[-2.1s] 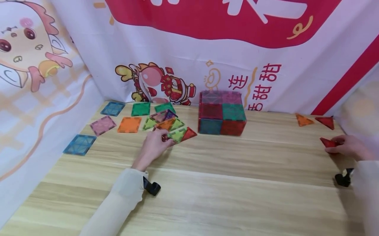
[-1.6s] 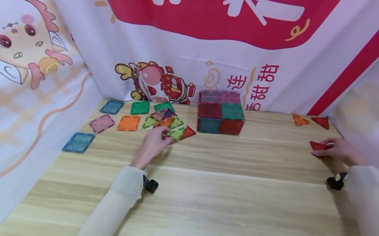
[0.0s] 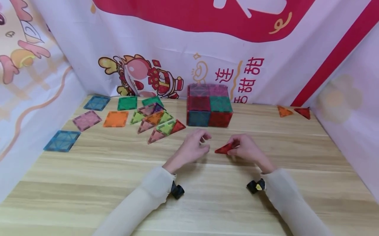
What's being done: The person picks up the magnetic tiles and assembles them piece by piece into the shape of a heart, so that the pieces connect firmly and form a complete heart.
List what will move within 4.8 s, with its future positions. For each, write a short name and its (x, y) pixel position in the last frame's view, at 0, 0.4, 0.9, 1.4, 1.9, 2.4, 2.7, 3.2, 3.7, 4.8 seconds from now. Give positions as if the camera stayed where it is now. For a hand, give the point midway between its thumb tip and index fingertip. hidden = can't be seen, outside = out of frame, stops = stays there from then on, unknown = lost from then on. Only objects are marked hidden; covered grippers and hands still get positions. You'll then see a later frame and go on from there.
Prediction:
red triangle tile: (226, 149) (214, 149) (209, 147) stops
orange triangle tile: (284, 112) (284, 112) (284, 112) (284, 112) (284, 112) (281, 110) (279, 116) (271, 128) (256, 135) (218, 148)
left hand: (207, 142) (210, 147) (206, 149) stops
right hand: (225, 150) (213, 151) (207, 151) (233, 138) (273, 114) (278, 114) (274, 119) (269, 126) (255, 135) (218, 146)

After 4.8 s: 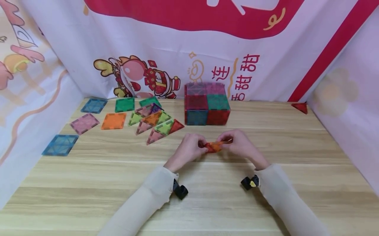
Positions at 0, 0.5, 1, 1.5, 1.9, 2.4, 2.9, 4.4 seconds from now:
red triangle tile: (301, 107) (301, 107) (301, 107) (301, 107) (301, 107) (296, 109) (290, 112) (277, 127)
right hand: (217, 144) (214, 146) (218, 145) (261, 119) (288, 112) (291, 116) (287, 113) (272, 127)

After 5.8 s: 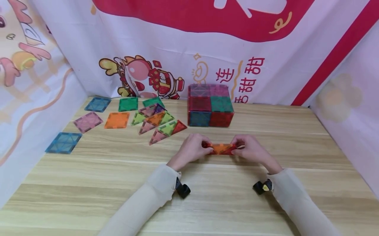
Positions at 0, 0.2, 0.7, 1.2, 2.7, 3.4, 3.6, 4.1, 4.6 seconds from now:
red triangle tile: (208, 148) (208, 148) (206, 148) (201, 149) (200, 154) stops
orange triangle tile: (220, 149) (221, 149) (217, 149) (213, 150) stops
red triangle tile: (232, 149) (233, 149) (230, 150) (224, 151) stops
blue square tile: (63, 143) (63, 143) (63, 143) (63, 143) (63, 143) (63, 143) (68, 142) (69, 146) (91, 147)
left hand: (210, 148) (209, 148) (207, 149) (203, 149) (156, 144) (71, 133) (66, 135) (68, 142) (92, 145)
right hand: (229, 150) (229, 150) (225, 151) (218, 149) stops

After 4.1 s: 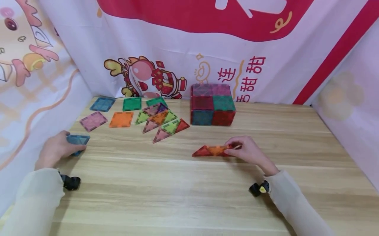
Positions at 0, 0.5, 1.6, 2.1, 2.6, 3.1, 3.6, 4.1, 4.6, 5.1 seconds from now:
red triangle tile: (203, 151) (203, 151) (214, 141) (215, 140) (215, 140) (211, 141) (200, 141) stops
orange triangle tile: (216, 150) (216, 149) (226, 140) (225, 139) (224, 140) (220, 140) (208, 140) stops
red triangle tile: (227, 151) (228, 151) (237, 142) (236, 141) (235, 141) (231, 141) (220, 143) stops
blue square tile: (76, 143) (98, 144) (199, 144) (209, 144) (207, 146) (202, 147) (189, 147) stops
pink, green and red triangle tile strip: (171, 128) (171, 128) (171, 128) (171, 128) (171, 128) (171, 128) (171, 128) (171, 128) (170, 128) (178, 117)
left hand: (75, 140) (97, 143) (197, 144) (207, 145) (206, 146) (200, 147) (189, 147) stops
right hand: (222, 149) (222, 148) (231, 140) (229, 138) (229, 139) (225, 139) (209, 134) (177, 119) (172, 124) (179, 112)

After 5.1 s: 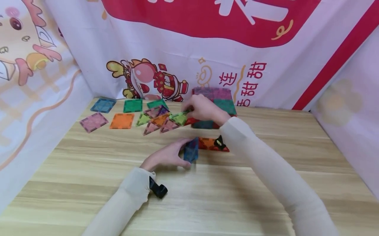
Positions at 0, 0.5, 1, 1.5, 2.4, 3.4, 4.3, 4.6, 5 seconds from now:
blue square tile: (191, 150) (193, 152) (195, 150) (193, 150) (196, 150) (198, 152) stops
pink, green and red triangle tile strip: (179, 119) (216, 134) (220, 162) (208, 163) stops
orange square tile: (122, 121) (122, 121) (122, 121) (122, 121) (122, 121) (122, 121) (127, 128) (128, 133) (138, 136)
left hand: (190, 150) (190, 151) (190, 151) (189, 150) (190, 151) (126, 122) (124, 128) (127, 134) (138, 136)
right hand: (181, 115) (220, 131) (223, 159) (212, 161) (220, 164) (222, 166) stops

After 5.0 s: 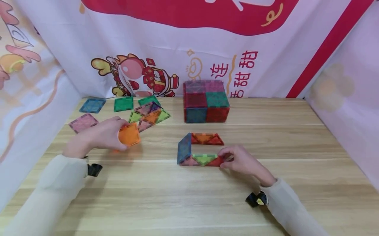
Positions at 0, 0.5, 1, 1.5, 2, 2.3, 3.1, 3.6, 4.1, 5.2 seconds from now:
red triangle tile: (194, 140) hidden hidden hidden hidden hidden hidden hidden (221, 157) (220, 158)
orange triangle tile: (203, 138) (203, 138) hidden hidden hidden hidden hidden hidden (207, 158) (207, 158)
red triangle tile: (216, 140) (216, 140) (216, 140) (216, 140) (219, 141) (223, 150) (220, 168) (208, 167) (192, 159) (193, 159)
blue square tile: (184, 148) (184, 148) (184, 148) (184, 148) (184, 149) (191, 136) hidden hidden (225, 146) (227, 146)
pink, green and red triangle tile strip: (204, 159) (204, 160) (204, 160) (205, 161) (203, 160) (198, 152) (193, 156) (189, 150) (192, 135) (192, 137)
orange square tile: (128, 136) (185, 134) (208, 144) (204, 144) (202, 144) (206, 139) (207, 145) (207, 141) stops
left hand: (128, 136) (182, 134) (202, 144) (202, 145) (190, 143) (186, 134) (194, 150) (194, 139) (201, 134) (92, 115)
right hand: (216, 162) (216, 163) (216, 164) (218, 158) (210, 137) (218, 143) (217, 160) (221, 144) (215, 144) (217, 144)

